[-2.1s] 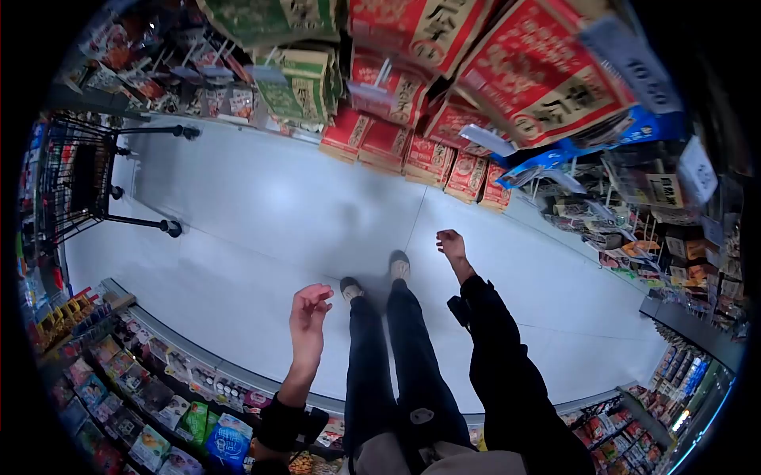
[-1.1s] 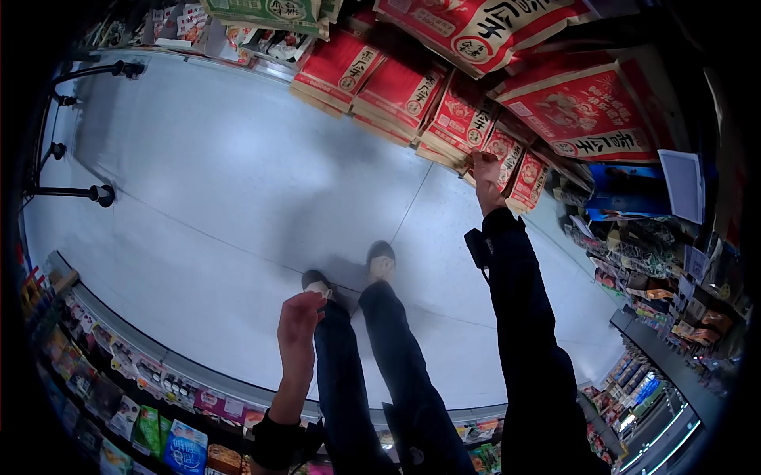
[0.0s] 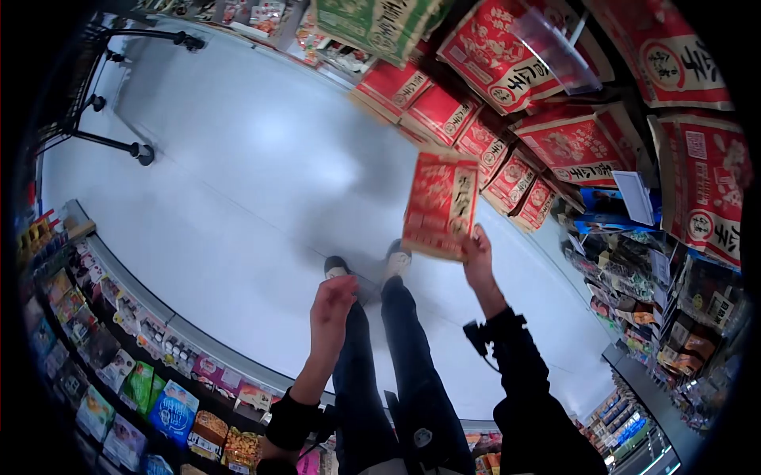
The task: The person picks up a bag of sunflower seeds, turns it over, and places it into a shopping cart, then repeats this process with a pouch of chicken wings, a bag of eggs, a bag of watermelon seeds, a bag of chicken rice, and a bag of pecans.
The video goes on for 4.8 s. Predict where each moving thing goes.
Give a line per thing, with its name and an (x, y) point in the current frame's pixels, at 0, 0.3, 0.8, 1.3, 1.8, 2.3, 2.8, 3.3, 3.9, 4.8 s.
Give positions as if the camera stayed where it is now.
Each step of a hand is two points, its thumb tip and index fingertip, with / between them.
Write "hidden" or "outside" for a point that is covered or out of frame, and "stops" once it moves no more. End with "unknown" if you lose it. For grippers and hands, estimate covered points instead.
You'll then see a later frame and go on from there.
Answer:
red and tan sunflower seed bag: (441, 204) (340, 287) outside hidden hidden hidden hidden hidden hidden hidden
left hand: (347, 293)/(349, 279) (296, 352)/(269, 309) unknown
right hand: (462, 236)/(463, 235) (383, 346)/(388, 336) outside unknown

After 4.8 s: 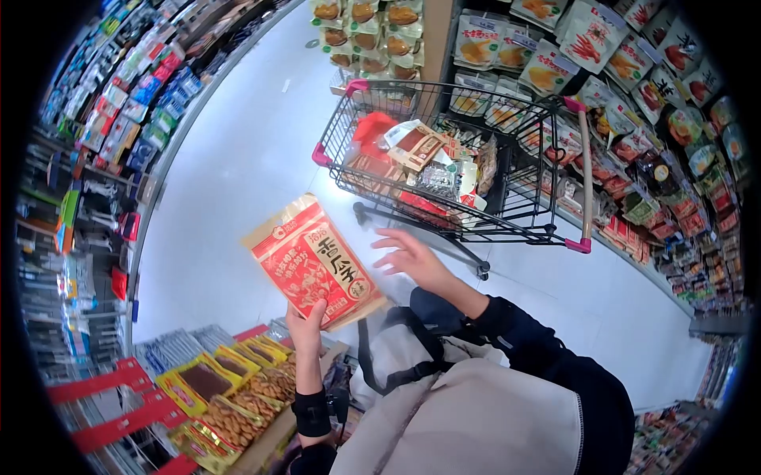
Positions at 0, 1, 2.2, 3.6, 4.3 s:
red and tan sunflower seed bag: (314, 264) (354, 129) (358, 106) (402, 93) (437, 139)
brown and tan sunflower seed bag: (416, 146) (416, 146) (414, 136) hidden (399, 134)
clear bag of dark seeds: (438, 180) (438, 180) (438, 180) (433, 139) (451, 138)
left hand: (322, 298)/(310, 285) (328, 151)/(330, 153) (331, 136)/(334, 141) (381, 113)/(382, 117) (425, 140)/(423, 141)
right hand: (390, 259)/(379, 233) (472, 152)/(466, 150) (423, 145)/(425, 153) (448, 126)/(446, 126) (467, 159)/(462, 159)

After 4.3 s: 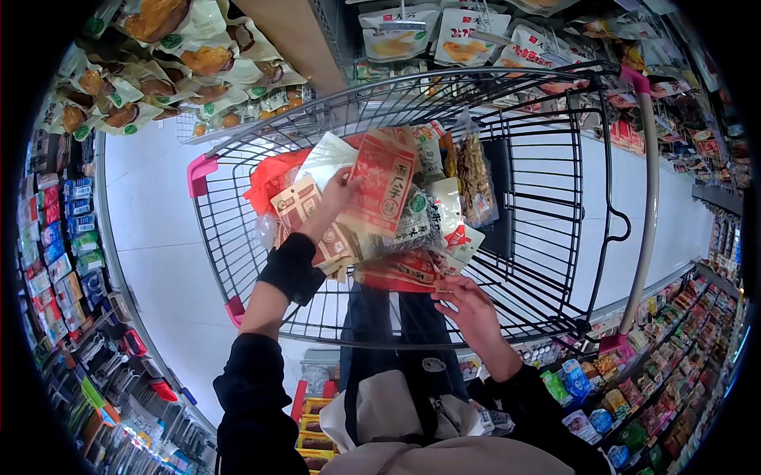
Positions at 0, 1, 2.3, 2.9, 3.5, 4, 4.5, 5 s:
red and tan sunflower seed bag: (380, 182) (376, 181) (420, 182) (420, 182) (420, 182) (420, 182) (355, 179) (380, 183)
clear bag of dark seeds: (413, 221) (413, 221) (437, 272) (427, 230) (407, 220) (401, 223) (384, 229) (384, 229)
left hand: (360, 177)/(356, 170) (359, 189)/(357, 175) (409, 270)/(431, 257) (418, 232)/(409, 214) (427, 203)/(426, 190) (414, 204)/(410, 183) (320, 193)/(308, 177) (360, 199)/(349, 199)
right hand: (460, 288)/(450, 280) (482, 292)/(471, 286) (521, 314)/(511, 307) (532, 313)/(518, 302) (534, 308)/(520, 300) (530, 307)/(515, 298) (516, 305)/(504, 300) (504, 304)/(491, 298)

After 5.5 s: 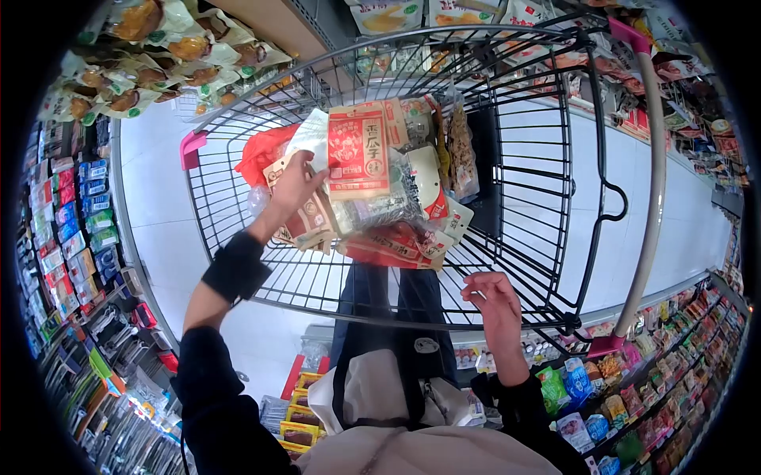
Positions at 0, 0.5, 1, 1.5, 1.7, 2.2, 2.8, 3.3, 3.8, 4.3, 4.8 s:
wire shopping cart with pink corners: (410, 184) (402, 174) (406, 152) (386, 163) (387, 157) (397, 183) (386, 175) stops
left hand: (326, 171)/(310, 158) (275, 311)/(268, 295) (276, 315)/(270, 307) (261, 316)/(256, 310) (256, 315)/(252, 311) (263, 331)/(249, 319) (496, 446)/(507, 447) (584, 426)/(600, 423) (664, 348)/(675, 337) (686, 285)/(693, 272) (705, 273)/(710, 262)
right hand: (490, 289)/(478, 281) (471, 339)/(473, 323) (470, 341)/(475, 331) (445, 345)/(451, 335) (439, 347)/(446, 336) (457, 382)/(467, 369) (577, 431)/(590, 422) (587, 406)/(596, 400) (636, 373)/(640, 366) (669, 328)/(672, 321) (689, 308)/(690, 301)

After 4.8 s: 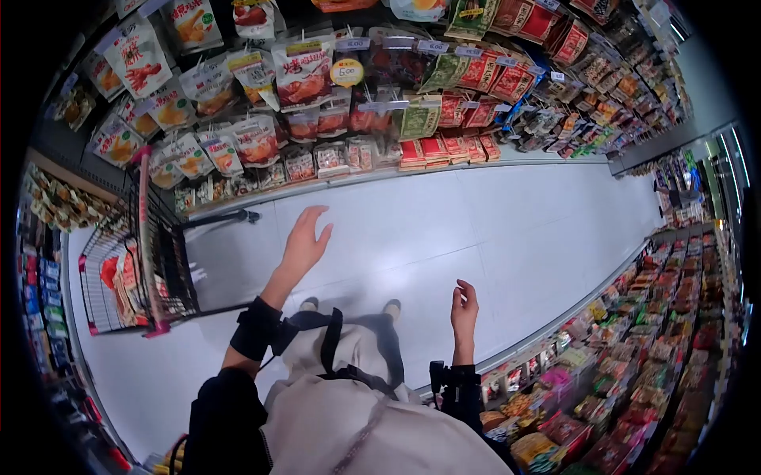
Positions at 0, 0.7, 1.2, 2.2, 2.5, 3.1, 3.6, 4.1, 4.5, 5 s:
small white chicken wing pouch: hidden hidden hidden hidden (393, 147) (394, 144) (393, 143) (383, 180) stops
left hand: (330, 227)/(326, 210) (364, 210)/(356, 199) (352, 190)/(343, 182) (386, 179)/(379, 176) (386, 201)/(380, 197) (383, 209)/(379, 205) (386, 199)/(382, 197) (383, 193)/(376, 192) stops
right hand: (459, 291)/(460, 282) (461, 226)/(459, 219) (428, 192)/(425, 189) (421, 174)/(422, 176) (421, 172)/(422, 172) (407, 143)/(405, 137) (404, 136)/(401, 133) (388, 173)/(389, 175) (381, 168)/(381, 169) (382, 164)/(382, 164)

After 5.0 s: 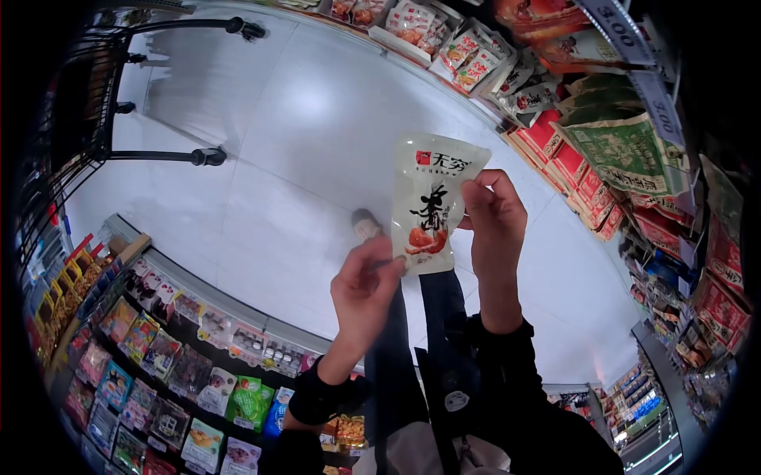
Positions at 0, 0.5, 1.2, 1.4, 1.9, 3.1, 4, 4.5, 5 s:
small white chicken wing pouch: (433, 202) (432, 355) hidden hidden hidden hidden hidden hidden hidden
left hand: (398, 263)/(390, 239) (401, 438)/(370, 407) unknown
right hand: (466, 183)/(465, 187) (523, 368)/(514, 361) unknown

